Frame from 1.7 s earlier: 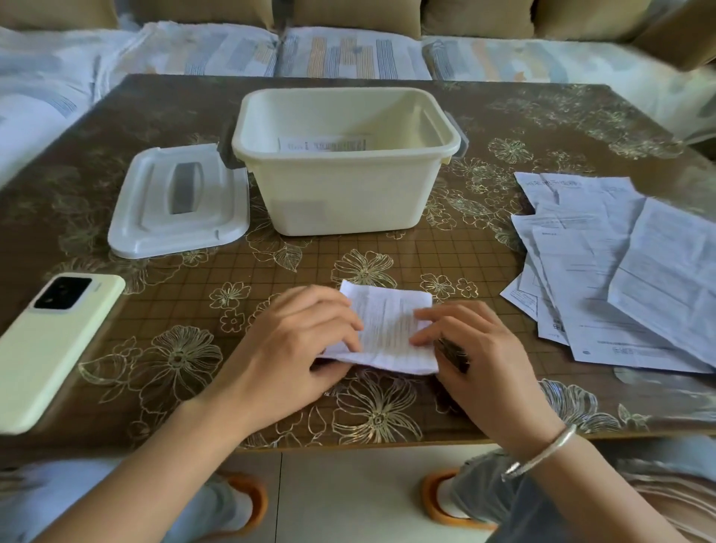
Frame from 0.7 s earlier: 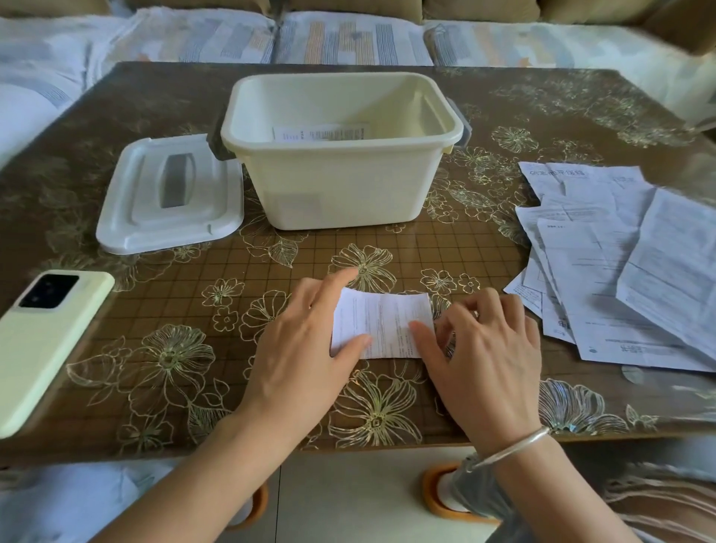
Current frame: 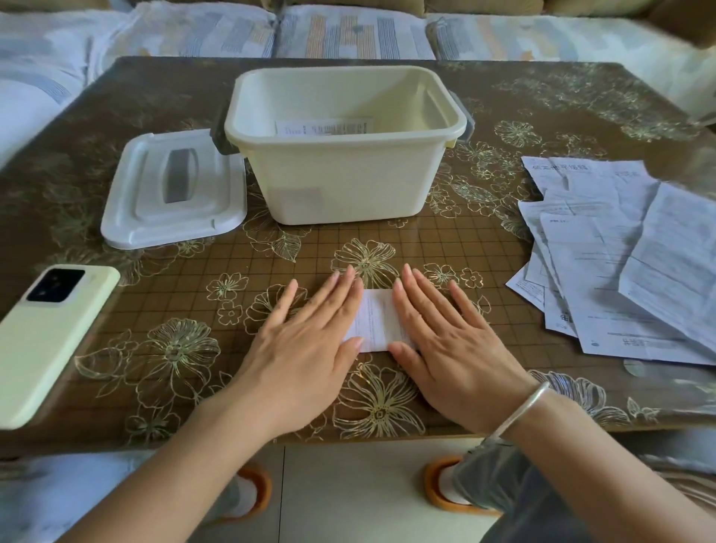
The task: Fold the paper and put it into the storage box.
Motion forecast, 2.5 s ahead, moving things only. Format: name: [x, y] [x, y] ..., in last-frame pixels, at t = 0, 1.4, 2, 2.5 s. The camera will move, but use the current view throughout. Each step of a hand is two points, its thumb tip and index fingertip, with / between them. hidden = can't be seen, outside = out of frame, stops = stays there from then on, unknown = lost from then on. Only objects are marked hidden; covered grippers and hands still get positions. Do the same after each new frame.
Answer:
white printed paper leaflet: [377, 320] [369, 333] [376, 342] [376, 342]
left hand: [362, 330]/[361, 267] [349, 376]/[359, 360] [357, 341]/[347, 330] [352, 338]/[356, 326]
right hand: [394, 334]/[400, 282] [345, 372]/[371, 348] [388, 345]/[403, 318] [388, 339]/[380, 313]

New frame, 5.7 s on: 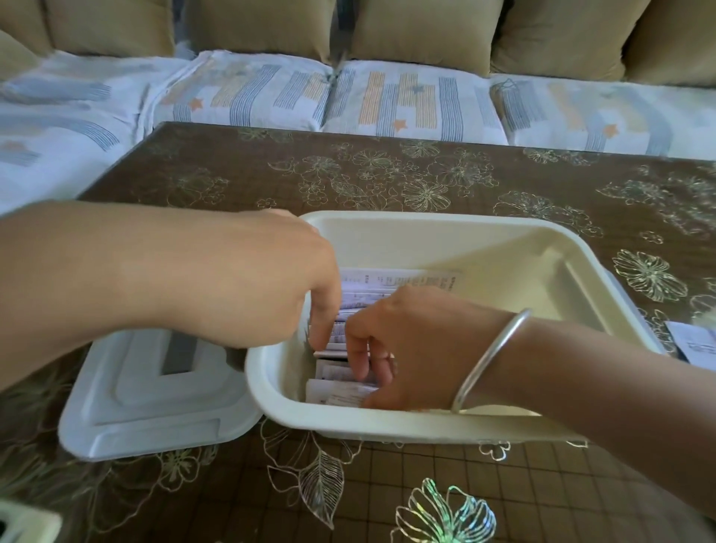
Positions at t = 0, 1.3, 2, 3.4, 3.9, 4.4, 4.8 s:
white leaflet with blank back: outside outside [570, 468] [467, 514] [475, 501] [459, 501] [461, 502]
cream plastic storage box: [453, 330] [436, 365] stops
left hand: [280, 281]/[330, 325] outside outside outside outside outside outside
right hand: [344, 398]/[350, 373] outside outside outside outside outside outside

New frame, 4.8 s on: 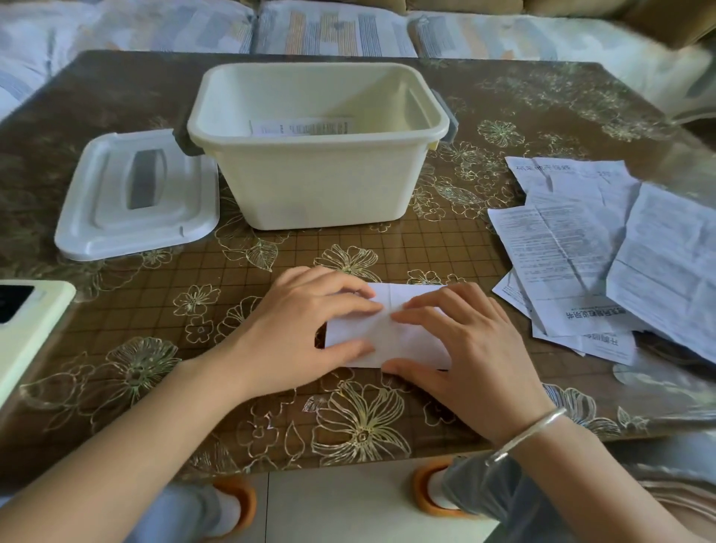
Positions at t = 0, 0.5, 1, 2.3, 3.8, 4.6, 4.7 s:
white leaflet with blank back: [387, 326] [378, 312] [390, 317] [362, 339] [381, 358] [378, 353] [376, 354]
left hand: [373, 337]/[383, 308] [336, 266]/[370, 284] [354, 367]/[358, 294] [338, 340]/[319, 291] [361, 378]/[360, 373] [368, 367]/[359, 348] [370, 381]/[360, 354]
right hand: [383, 358]/[397, 317] [398, 339]/[372, 323] [425, 342]/[410, 332] [399, 328]/[396, 299] [408, 343]/[402, 373] [389, 347]/[395, 321] [384, 348]/[379, 330]

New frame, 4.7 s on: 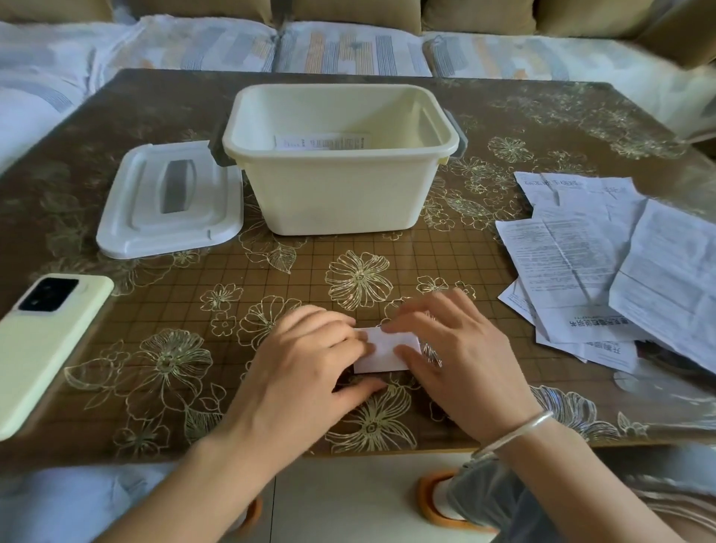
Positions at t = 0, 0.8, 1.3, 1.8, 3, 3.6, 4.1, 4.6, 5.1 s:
white leaflet with blank back: [386, 349] [384, 272] [366, 117] [359, 174] [290, 223] [292, 241] hidden hidden hidden
white leaflet with dense print: [565, 279] [565, 279] [565, 279] hidden hidden hidden hidden [574, 253] [477, 314]
cream plastic storage box: [340, 159] [343, 156] [343, 183] [351, 190] [339, 164] [343, 165] [337, 156] [338, 180] [333, 181]
left hand: [380, 376]/[370, 352] [294, 163]/[300, 151] [299, 140]/[312, 129] [308, 236]/[285, 202] [247, 116]/[252, 139] [256, 119]/[263, 149] [336, 98]/[344, 131] [399, 208]/[412, 195] [429, 359]/[440, 312]
right hand: [394, 347]/[389, 330] [396, 270]/[393, 266] [378, 112]/[376, 121] [357, 164]/[356, 162] [280, 213]/[289, 205] [280, 242]/[293, 225] [350, 142]/[360, 143] [513, 291]/[548, 259] [482, 337]/[465, 294]

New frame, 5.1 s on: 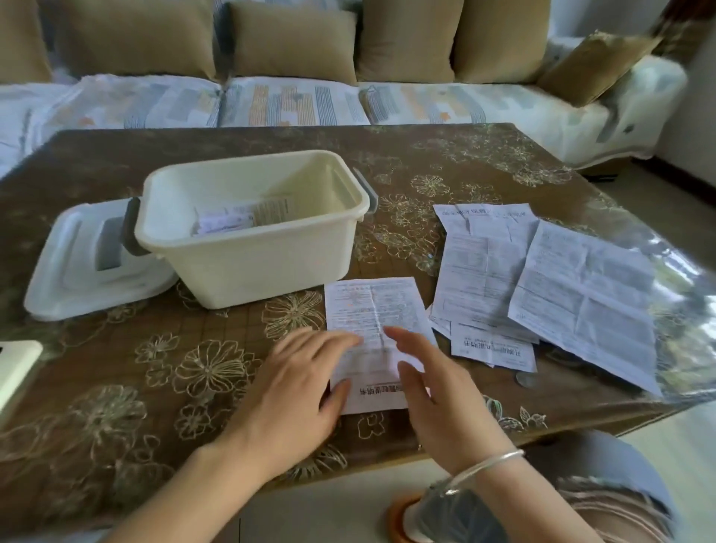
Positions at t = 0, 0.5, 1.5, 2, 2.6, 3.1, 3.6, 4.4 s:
white leaflet with dense print: [376, 338] [369, 355] [343, 388] [331, 385] [325, 387] [324, 378] [312, 383] [314, 386]
left hand: [355, 383]/[362, 339] [361, 411]/[351, 383] [326, 378]/[303, 380] [305, 385]/[279, 339] [315, 436]/[322, 381] [301, 380]/[314, 380] [286, 410]/[296, 389] [303, 394]/[285, 346]
right hand: [397, 356]/[380, 320] [374, 446]/[376, 373] [367, 373]/[403, 307] [359, 376]/[369, 331] [322, 417]/[333, 400] [331, 404]/[326, 401] [360, 400]/[339, 399] [345, 380]/[359, 357]

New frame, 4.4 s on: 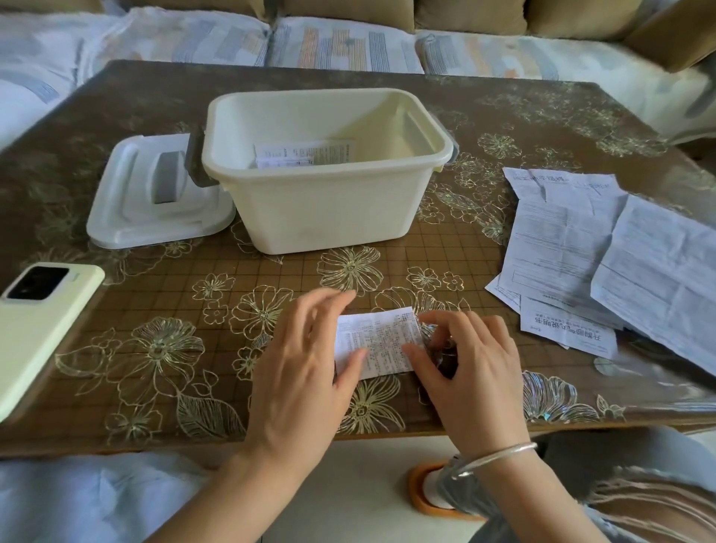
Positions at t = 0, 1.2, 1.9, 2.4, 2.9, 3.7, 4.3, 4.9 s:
white leaflet with dense print: [378, 343] [378, 333] [357, 342] [364, 343] [349, 231] [293, 171] [279, 153] [279, 197]
cream plastic storage box: [327, 171] [327, 171] [327, 171] [327, 171] [327, 171] [350, 178] stops
left hand: [362, 350]/[346, 298] [370, 343]/[368, 338] [334, 345]/[344, 325] [361, 354]/[353, 331] [335, 232]/[329, 246] [266, 108]/[279, 128] [265, 114]/[281, 126] [263, 112]/[275, 127]
right hand: [406, 342]/[421, 320] [390, 325]/[410, 327] [361, 370]/[367, 354] [366, 341]/[378, 302] [360, 232]/[359, 227] [295, 167]/[298, 167] [279, 149]/[283, 154] [270, 193]/[292, 191]

